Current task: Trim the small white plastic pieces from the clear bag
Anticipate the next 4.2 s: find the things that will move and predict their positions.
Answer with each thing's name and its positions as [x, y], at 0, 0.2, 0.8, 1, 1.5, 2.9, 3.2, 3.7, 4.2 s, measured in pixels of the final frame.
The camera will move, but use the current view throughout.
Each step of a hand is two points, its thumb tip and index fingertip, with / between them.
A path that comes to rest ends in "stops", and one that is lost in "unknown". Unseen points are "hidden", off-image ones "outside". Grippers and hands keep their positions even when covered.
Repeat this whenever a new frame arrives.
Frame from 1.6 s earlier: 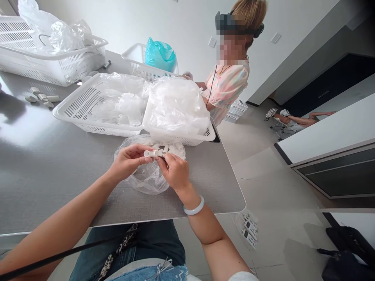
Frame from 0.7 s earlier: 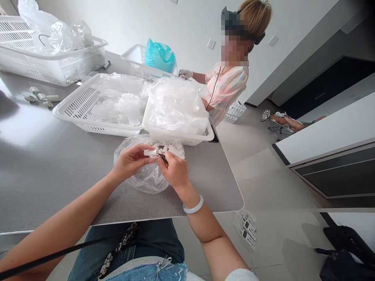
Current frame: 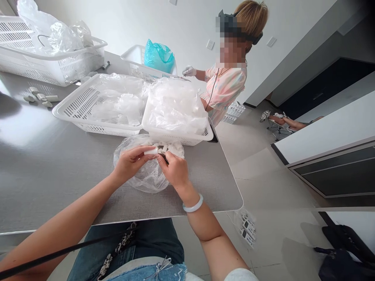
left hand: [154, 156]/[155, 150] [153, 154]/[157, 151] [152, 152]/[157, 155] [152, 152]/[156, 155] [150, 151]/[155, 156] [155, 153]/[159, 149] [156, 153]/[158, 146] [150, 147]/[148, 151] [153, 155]/[154, 145]
right hand: [156, 155]/[163, 164] [155, 156]/[164, 162] [151, 159]/[162, 163] [152, 159]/[162, 165] [151, 160]/[163, 165] [153, 157]/[163, 165] [154, 156]/[163, 164] stops

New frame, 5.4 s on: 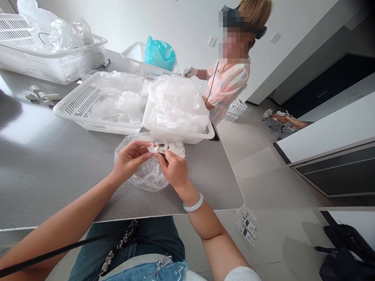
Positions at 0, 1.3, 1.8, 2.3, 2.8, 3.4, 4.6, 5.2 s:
left hand: [155, 155]/[151, 148] [156, 157]/[158, 147] [154, 153]/[161, 150] [153, 153]/[157, 152] [156, 156]/[159, 153] [151, 150]/[154, 152] [149, 151]/[150, 152] [152, 151]/[155, 144]

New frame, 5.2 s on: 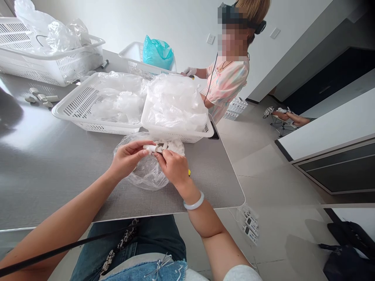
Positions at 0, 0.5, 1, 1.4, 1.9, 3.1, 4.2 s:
yellow utility knife: [173, 162] [172, 163] [169, 179] [172, 166] [170, 171] [171, 179] [171, 179]
left hand: [150, 150]/[153, 143] [153, 156]/[153, 151] [155, 156]/[154, 149] [152, 155]/[156, 144] [151, 153]/[155, 149] [143, 150]/[153, 148] [151, 153]/[154, 142]
right hand: [153, 153]/[161, 161] [152, 153]/[161, 162] [155, 145]/[158, 165] [158, 156]/[164, 166] [164, 157]/[152, 161] [165, 155]/[156, 154] [149, 164]/[141, 172]

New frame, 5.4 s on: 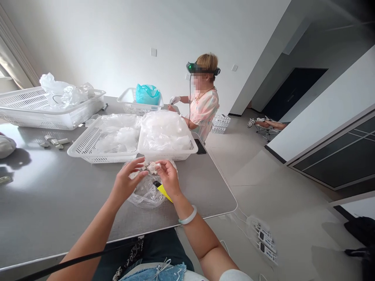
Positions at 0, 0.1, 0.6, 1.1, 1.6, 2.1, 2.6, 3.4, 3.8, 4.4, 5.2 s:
small white plastic fitting: [152, 168] [153, 169] [148, 170] [143, 170] [128, 124] hidden hidden hidden hidden hidden [146, 188]
small translucent plastic bag: hidden hidden hidden hidden [120, 138] [115, 131] [128, 147] [143, 169] [143, 179] [142, 197] [125, 205]
left hand: [148, 170]/[147, 165] [153, 171]/[153, 165] [147, 172]/[154, 171] [143, 167]/[141, 172] [122, 128]/[121, 130] [109, 117]/[108, 117] unknown
right hand: [154, 166]/[152, 164] [153, 167]/[150, 166] [149, 174]/[141, 170] [142, 173]/[140, 167] [130, 124]/[127, 122] [119, 128]/[118, 127] [147, 145]/[146, 145] [166, 154]/[162, 154] [166, 168]/[163, 168] [142, 190]/[143, 191] [148, 189]/[148, 190]

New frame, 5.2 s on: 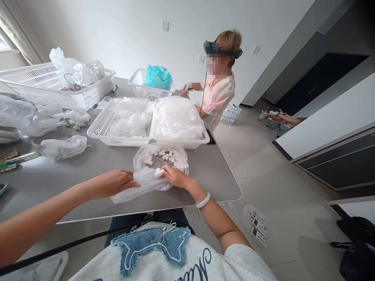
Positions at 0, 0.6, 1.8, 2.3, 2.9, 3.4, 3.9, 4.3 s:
small translucent plastic bag: [141, 185] [148, 178] [179, 106] [174, 124] hidden hidden hidden hidden
right hand: [161, 172]/[160, 173] [152, 186]/[151, 181] [187, 103]/[188, 103] [178, 126]/[179, 124] [173, 161]/[162, 160] [176, 160]/[168, 161] stops

